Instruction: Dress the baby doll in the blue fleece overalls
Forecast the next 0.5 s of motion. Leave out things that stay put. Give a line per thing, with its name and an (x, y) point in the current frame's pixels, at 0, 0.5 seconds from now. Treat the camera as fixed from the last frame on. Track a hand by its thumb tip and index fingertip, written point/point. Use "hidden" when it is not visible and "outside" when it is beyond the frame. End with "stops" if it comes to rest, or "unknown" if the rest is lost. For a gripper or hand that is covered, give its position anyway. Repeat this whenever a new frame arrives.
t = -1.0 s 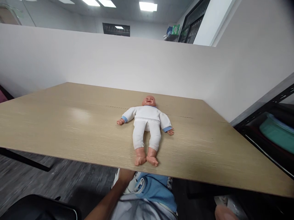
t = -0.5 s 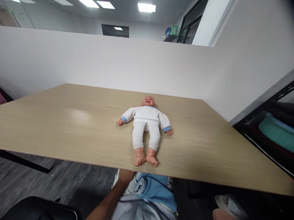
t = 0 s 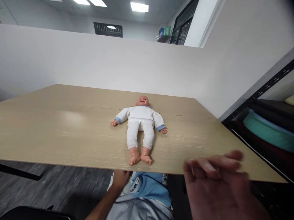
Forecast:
left hand: (131, 165)/(131, 162) (140, 177)/(140, 173)
right hand: (227, 169)/(218, 151) (182, 154)/(179, 148)

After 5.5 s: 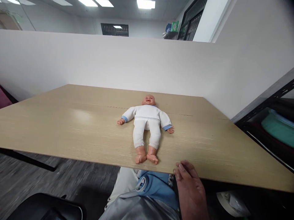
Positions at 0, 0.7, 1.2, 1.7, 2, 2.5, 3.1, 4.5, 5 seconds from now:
blue fleece overalls: (157, 187) (157, 187) (156, 188) (166, 203) (155, 139) (151, 110) (151, 113) (150, 134) (146, 134)
right hand: (181, 165)/(179, 164) (179, 191)/(182, 187) (173, 187)/(172, 186) (173, 202)/(174, 191) (172, 146)/(170, 136) (161, 107)/(154, 106) (156, 121)/(148, 115) (149, 136)/(149, 137) (148, 136)/(147, 133)

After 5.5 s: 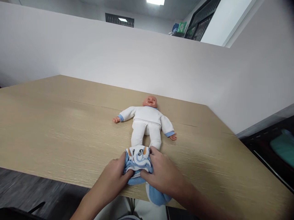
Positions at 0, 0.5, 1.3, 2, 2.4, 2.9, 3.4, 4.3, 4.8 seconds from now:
blue fleece overalls: (142, 170) (142, 167) (151, 156) (154, 159) (154, 157) (154, 154) (155, 149) (152, 147) (153, 163)
left hand: (131, 168)/(133, 160) (131, 165)/(129, 151) (132, 152)/(135, 128) (152, 155)/(158, 144) (157, 149)/(160, 147) (152, 153)/(158, 150) (157, 144)/(159, 147) (160, 149)/(168, 140) (151, 162)/(157, 149)
right hand: (143, 171)/(141, 164) (145, 168)/(140, 158) (160, 144)/(158, 136) (167, 140)/(165, 139) (168, 148)/(163, 147) (171, 161)/(162, 155) (176, 161)/(162, 155) (165, 139)/(161, 136) (159, 173)/(163, 166)

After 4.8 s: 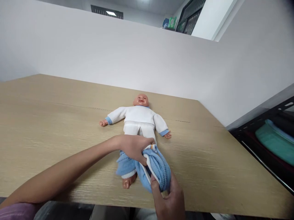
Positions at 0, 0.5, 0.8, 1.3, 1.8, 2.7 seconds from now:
blue fleece overalls: (146, 165) (144, 168) (143, 164) (141, 153) (141, 142) (133, 136)
left hand: (144, 165)/(150, 150) (143, 169)/(149, 151) (143, 163)/(151, 146) (144, 159)/(142, 149) (131, 129)/(131, 127) (131, 113)/(126, 119)
right hand: (152, 176)/(157, 167) (154, 179)/(157, 167) (151, 172)/(151, 163) (158, 160)/(156, 146) (153, 131)/(153, 129) (147, 121)/(148, 122)

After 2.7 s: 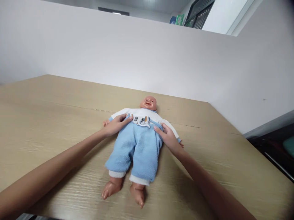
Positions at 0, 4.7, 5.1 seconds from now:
right hand: (154, 126)/(155, 128) (157, 133)/(153, 130) (157, 133)/(154, 130)

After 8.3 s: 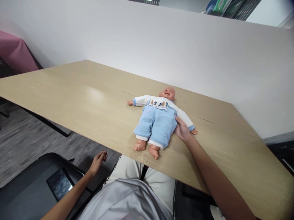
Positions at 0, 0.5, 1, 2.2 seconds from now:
left hand: (107, 151)/(105, 157) (108, 153)/(106, 154) (102, 144)/(101, 150) (133, 147)/(134, 158)

